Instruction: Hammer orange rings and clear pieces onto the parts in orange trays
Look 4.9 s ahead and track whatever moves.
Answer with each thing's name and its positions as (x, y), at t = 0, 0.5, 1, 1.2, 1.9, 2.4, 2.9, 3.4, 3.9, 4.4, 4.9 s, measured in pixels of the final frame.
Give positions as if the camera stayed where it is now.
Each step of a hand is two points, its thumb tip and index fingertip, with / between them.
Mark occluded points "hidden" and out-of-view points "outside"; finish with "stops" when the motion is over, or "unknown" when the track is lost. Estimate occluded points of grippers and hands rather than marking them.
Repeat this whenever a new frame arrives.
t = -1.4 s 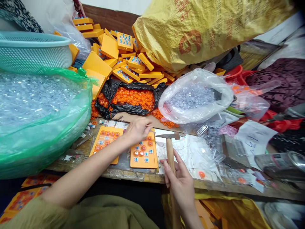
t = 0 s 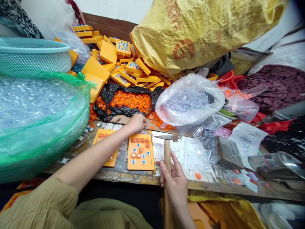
wooden-handled hammer: (167, 162) (167, 167) (162, 171) (169, 172) (178, 165) (157, 173) (143, 177) (159, 150) (158, 146) (160, 153) (160, 153)
orange tray with orange rings: (141, 152) (141, 152) (141, 152) (141, 152) (141, 152) (141, 152) (141, 152) (140, 152) (142, 151) (149, 163) (146, 160)
left hand: (146, 126)/(146, 127) (144, 153)/(149, 143) (141, 157)/(147, 146) (145, 150)/(148, 142) (149, 127)/(151, 129) (132, 162)/(135, 151) (130, 163)/(134, 152) (135, 157)/(129, 142) (142, 147)/(127, 132) (143, 159)/(146, 150) (137, 152)/(139, 147)
right hand: (161, 160)/(171, 151) (164, 173)/(167, 159) (166, 186)/(164, 168) (166, 179)/(168, 164) (171, 165)/(181, 155) (160, 187)/(161, 170) (156, 195)/(151, 176) (160, 153)/(157, 143) (157, 159)/(149, 151) (193, 136)/(193, 132) (190, 134)/(190, 129)

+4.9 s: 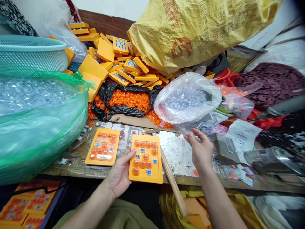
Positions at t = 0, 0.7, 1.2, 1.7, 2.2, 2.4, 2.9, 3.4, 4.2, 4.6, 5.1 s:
long clear plastic piece: hidden hidden hidden hidden (155, 162) (151, 168) (148, 168) (150, 167) (151, 168) stops
left hand: (137, 150)/(139, 145) (141, 151)/(140, 144) (139, 152)/(140, 143) (136, 146)/(139, 144) (149, 175)/(138, 142) (149, 177)/(138, 143) (149, 168)/(135, 143) stops
right hand: (189, 131)/(189, 127) (149, 155)/(142, 152) (148, 153)/(154, 141) (166, 137)/(163, 134) (162, 162)/(159, 161) (153, 167)/(153, 168) (151, 167)/(159, 161) (165, 151)/(170, 145) unknown

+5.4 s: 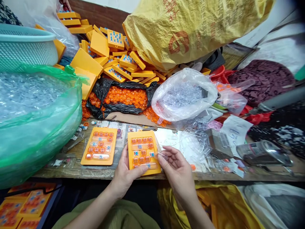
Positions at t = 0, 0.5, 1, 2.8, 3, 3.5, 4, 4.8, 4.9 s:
orange tray with orange rings: (143, 153) (143, 153) (144, 154) (140, 160) (143, 155) (142, 151) (145, 156) (126, 156) (125, 157)
left hand: (147, 165)/(136, 143) (147, 166)/(132, 144) (147, 169)/(131, 144) (147, 168)/(137, 144) (144, 163)/(134, 140) (132, 150)/(130, 140) (136, 156)/(132, 141) (115, 156)/(110, 142) (114, 157)/(108, 143)

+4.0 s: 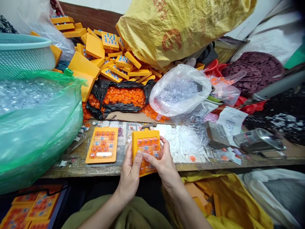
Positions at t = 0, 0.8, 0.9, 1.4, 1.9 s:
orange tray with orange rings: (146, 151) (128, 152) (128, 153) (129, 153) (106, 141)
left hand: (137, 151)/(133, 138) (118, 152)/(111, 140) (117, 154)/(110, 141) (119, 155)/(113, 143) (92, 138)/(94, 132)
right hand: (144, 152)/(156, 137) (125, 152)/(141, 136) (125, 153)/(141, 136) (126, 154)/(142, 138) (106, 143)/(121, 129)

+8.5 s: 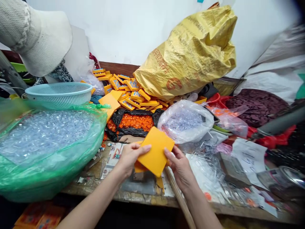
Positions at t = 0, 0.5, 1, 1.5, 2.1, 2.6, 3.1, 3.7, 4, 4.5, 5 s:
wooden-handled hammer: (176, 191) (176, 191) (176, 191) (171, 174) (170, 169) (170, 169) (169, 172) (167, 167) (168, 169) (168, 172) (167, 172)
orange tray with blue switches: (156, 151) (145, 178) (152, 170) (152, 172) stops
orange tray with blue switches: (140, 165) (114, 158) (120, 161) (125, 157) stops
left hand: (153, 146)/(146, 150) (101, 161)/(105, 156) (112, 175)/(104, 165) (153, 193)/(148, 150) (138, 130)/(140, 128) (138, 130)/(139, 129) (142, 130)/(143, 127) (152, 125)/(148, 122) (145, 132)/(146, 127) (146, 146)/(147, 149) (143, 163)/(144, 163)
right hand: (166, 147)/(166, 142) (155, 189)/(146, 188) (143, 171)/(136, 158) (169, 175)/(169, 166) (160, 175)/(164, 173) (159, 175)/(164, 174) (158, 176)/(163, 175) (158, 173)/(163, 174) (158, 175)/(162, 175) stops

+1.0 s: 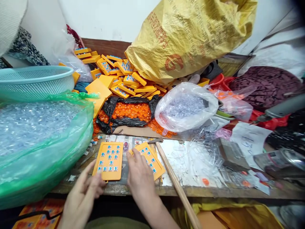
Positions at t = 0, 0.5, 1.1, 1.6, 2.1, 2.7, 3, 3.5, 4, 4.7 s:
wooden-handled hammer: (174, 179) (169, 167) (168, 164) (168, 164) (168, 165) (166, 162) (166, 163) (166, 166) (165, 166) (160, 168)
orange tray with blue switches: (109, 160) (114, 156) stops
left hand: (103, 174)/(96, 162) (150, 186)/(144, 141) (133, 120)/(135, 118) (133, 120)/(135, 119) (137, 119)/(138, 117) (148, 113)/(144, 111) (141, 121)/(141, 116) (142, 137)/(143, 140) (139, 155)/(140, 155) (138, 152)/(141, 151)
right hand: (139, 164)/(131, 151) (167, 166)/(167, 156) (157, 167)/(161, 164) (156, 167)/(161, 164) (156, 168)/(161, 166) (155, 165)/(160, 164) (155, 167)/(159, 165) (155, 168)/(160, 166) (155, 169)/(158, 166) (158, 176)/(156, 160)

